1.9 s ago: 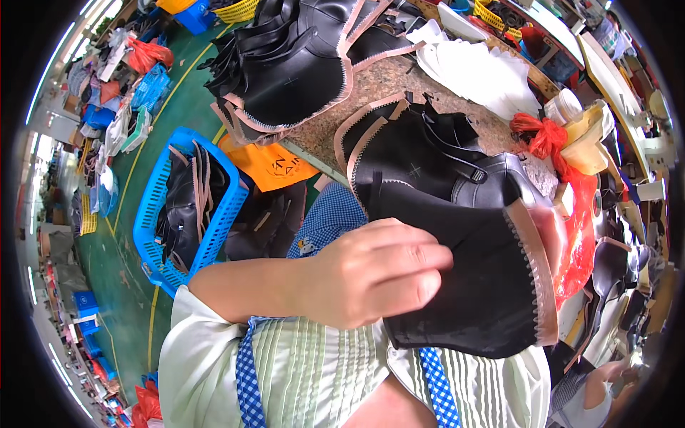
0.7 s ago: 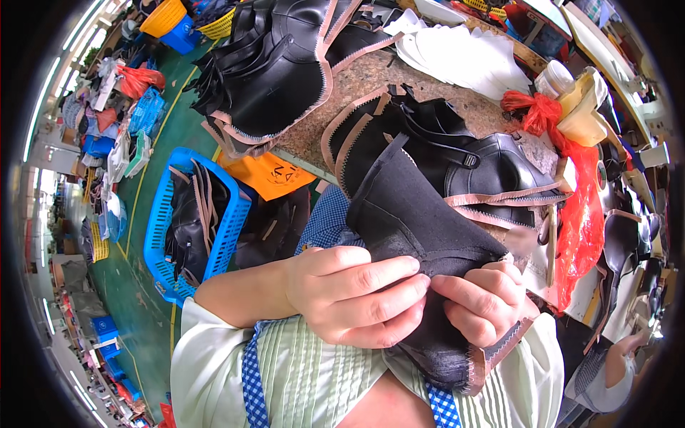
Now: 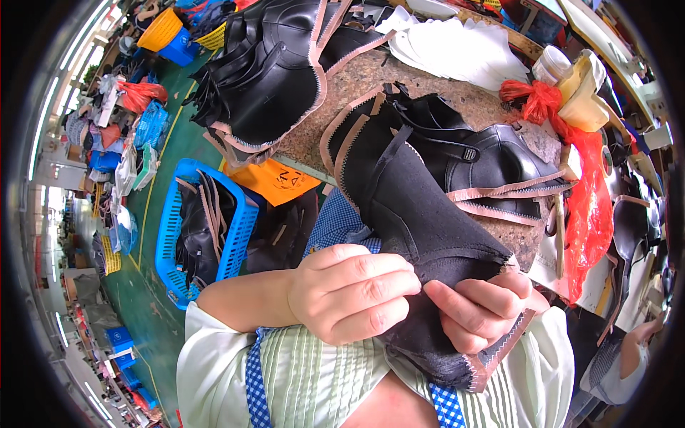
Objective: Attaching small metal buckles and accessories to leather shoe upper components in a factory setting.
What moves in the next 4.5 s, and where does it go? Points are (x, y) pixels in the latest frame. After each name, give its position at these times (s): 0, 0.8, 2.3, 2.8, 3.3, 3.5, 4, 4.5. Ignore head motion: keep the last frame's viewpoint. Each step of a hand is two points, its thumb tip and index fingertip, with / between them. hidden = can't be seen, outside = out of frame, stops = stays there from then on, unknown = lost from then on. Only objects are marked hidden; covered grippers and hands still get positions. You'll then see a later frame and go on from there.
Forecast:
black leather shoe upper with buckle: (437, 255) (418, 142) (344, 137) (322, 96) (384, 69) (384, 67) (401, 82) (368, 91)
left hand: (396, 307)/(397, 301) (375, 145)/(383, 152) (300, 134)/(317, 117) (329, 168)/(329, 138) (326, 169)/(270, 94) (307, 168)/(231, 99) (339, 225)/(370, 194) (373, 231)/(370, 219)
right hand: (465, 319)/(452, 314) (429, 153)/(440, 102) (363, 154)/(384, 104) (379, 180)/(403, 130) (400, 196)/(409, 206) (396, 199)/(406, 204) (399, 216)/(411, 224) (409, 213)/(417, 225)

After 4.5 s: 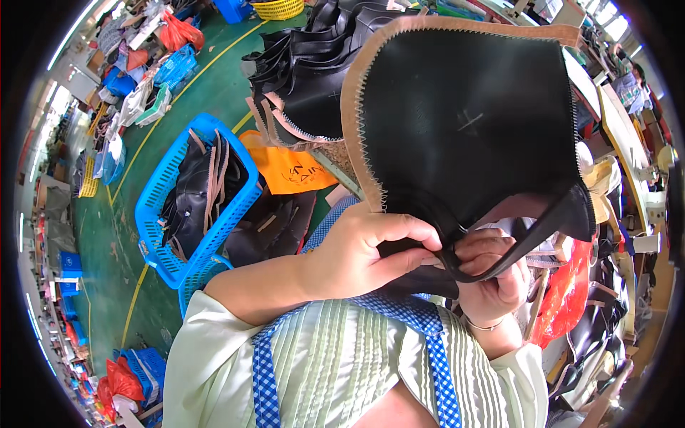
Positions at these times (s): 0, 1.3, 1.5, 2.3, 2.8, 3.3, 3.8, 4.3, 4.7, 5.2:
black leather shoe upper with buckle: (466, 144) (459, 156) (459, 158) (474, 172) (450, 173) (470, 165) (463, 159) (470, 169) (459, 199) (450, 189)
left hand: (425, 262)/(431, 251) (422, 270)/(424, 262) (423, 269)/(427, 261) (421, 274)/(427, 257) (417, 278)/(418, 261) (421, 249)/(420, 238) (424, 245)/(408, 239) (435, 275)/(414, 253) (417, 262)/(397, 256) (408, 256)/(385, 255)
right hand: (458, 255)/(464, 267) (442, 256)/(460, 261) (438, 257)/(457, 262) (430, 290)/(437, 286) (429, 286)/(433, 283) (436, 260)/(461, 274) (431, 262)/(460, 266) (436, 261)/(464, 268) (424, 260)/(450, 247) (423, 257)/(461, 213)

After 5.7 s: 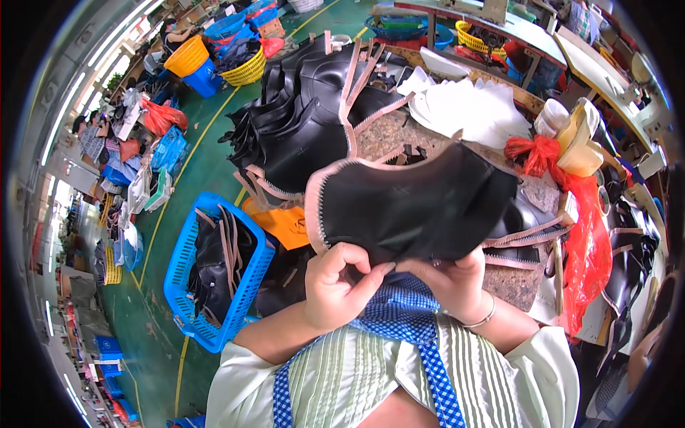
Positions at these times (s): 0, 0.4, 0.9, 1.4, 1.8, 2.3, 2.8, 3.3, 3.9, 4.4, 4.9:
black leather shoe upper with buckle: (407, 209) (406, 215) (376, 218) (437, 213) (433, 212) (426, 210) (397, 246) (218, 261) stops
small stack of black shoe uppers: (519, 225) (519, 225) (519, 225) (519, 225) (438, 222) (419, 229) (356, 244) (220, 270) stops
small metal buckle: hidden hidden hidden hidden hidden hidden hidden hidden (520, 183) (507, 183) (412, 258)
left hand: (381, 265)/(361, 270) (385, 273)/(372, 282) (365, 285)/(352, 299) (413, 322)/(430, 294) (413, 285)/(426, 243) (379, 260)/(388, 259) (352, 255)/(341, 212) (194, 299)/(190, 298) (190, 293)/(186, 319) (228, 214)/(216, 205) (406, 263)/(411, 247)
right hand: (400, 267)/(408, 253) (401, 276)/(403, 260) (382, 287)/(385, 253) (466, 214)/(474, 181) (462, 241)/(465, 185) (470, 231)/(474, 185) (429, 303)/(427, 265) (363, 247)/(352, 224) (519, 205)/(526, 199) (511, 190)/(511, 186) (419, 264)/(411, 257)

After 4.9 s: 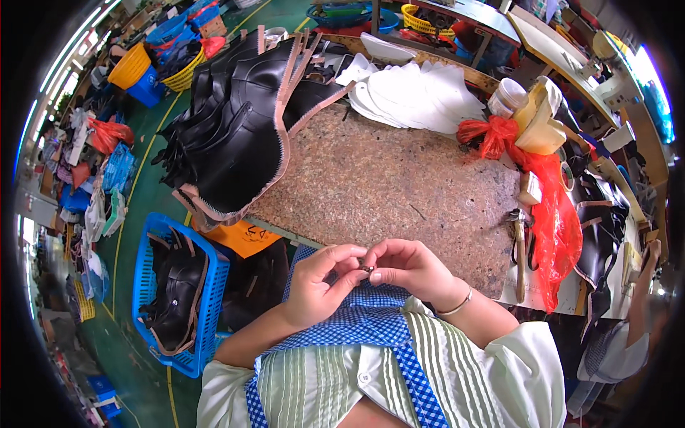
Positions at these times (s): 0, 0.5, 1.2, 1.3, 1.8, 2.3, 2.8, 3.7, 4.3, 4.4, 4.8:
black leather shoe upper with tan trim: (248, 128) (248, 128) (248, 128) (248, 128) (248, 128) (248, 128) (255, 136) (357, 270) (353, 271) (357, 263) (358, 225)
small metal buckle: (366, 269) (363, 267) (361, 273) (363, 271) (361, 276) (393, 247) (394, 264) (370, 266) (363, 268) (361, 267) (366, 260)
left hand: (360, 272)/(363, 255) (364, 280)/(356, 252) (350, 283)/(354, 273) (351, 284)/(356, 274) (349, 282)/(357, 276) (315, 167)/(306, 144) (256, 122)/(244, 116) (347, 269)/(349, 234) (352, 280)/(356, 261) (356, 285)/(355, 266) (359, 275)/(343, 257)
right hand: (374, 273)/(365, 266) (377, 255)/(368, 252) (369, 281)/(375, 270) (369, 282)/(379, 269) (372, 285)/(372, 282) (399, 252)/(397, 242) (403, 268)/(401, 259) (380, 270)/(375, 259) (375, 267)/(371, 258) (373, 266)/(370, 256) (370, 265)/(387, 247)

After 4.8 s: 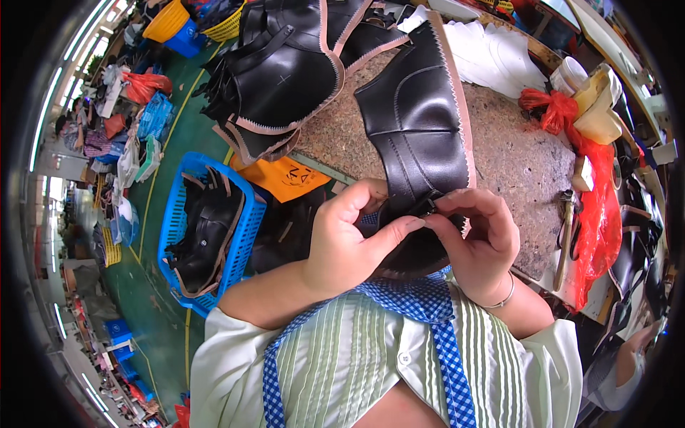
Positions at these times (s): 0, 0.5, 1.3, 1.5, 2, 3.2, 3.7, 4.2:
black leather shoe upper with tan trim: (420, 171) (407, 163) (400, 159) (399, 161) (406, 162) (411, 225) (420, 233) (420, 246)
small metal buckle: (428, 209) (424, 217) (423, 218) (427, 224) (430, 227) hidden hidden hidden
left hand: (416, 225)/(401, 203) (407, 230)/(398, 203) (401, 230)/(394, 204) (409, 233)/(404, 208) (410, 237)/(411, 207) (394, 262)/(411, 239) (385, 270)/(403, 246) (383, 271)/(395, 246)
right hand: (429, 216)/(452, 198) (426, 228)/(442, 216) (425, 231)/(437, 217) (429, 233)/(443, 216) (431, 236)/(442, 211) (437, 261)/(444, 240) (441, 252)/(446, 246) (438, 267)/(443, 250)

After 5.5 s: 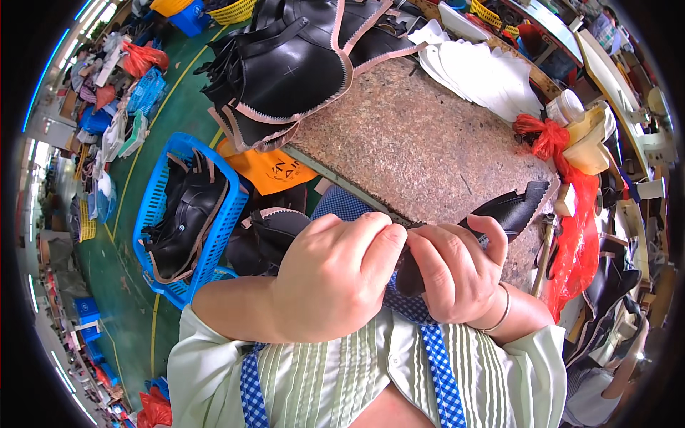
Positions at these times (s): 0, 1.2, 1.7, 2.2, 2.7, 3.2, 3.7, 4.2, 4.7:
black leather shoe upper with tan trim: (410, 257) (423, 261) (419, 270) (423, 258) (410, 256) (439, 162) (437, 152) stops
small metal buckle: hidden hidden hidden hidden (414, 256) (456, 163) (463, 162) stops
small metal buckle: hidden hidden hidden hidden hidden hidden (513, 125) (411, 217) (421, 219)
left hand: (370, 258)/(396, 235) (390, 277)/(408, 257) (368, 289)/(408, 255) (381, 259)/(410, 227) (398, 247)/(413, 233) (429, 204)/(446, 183) (431, 196)/(436, 169) (411, 225)/(410, 224) (419, 229)/(412, 224)
right hand: (417, 263)/(415, 235) (427, 273)/(425, 237) (436, 291)/(433, 265) (441, 282)/(436, 254) (453, 270)/(488, 257) (513, 141)/(520, 133) (513, 131)/(515, 118) (422, 221)/(425, 186) (421, 237)/(424, 210)

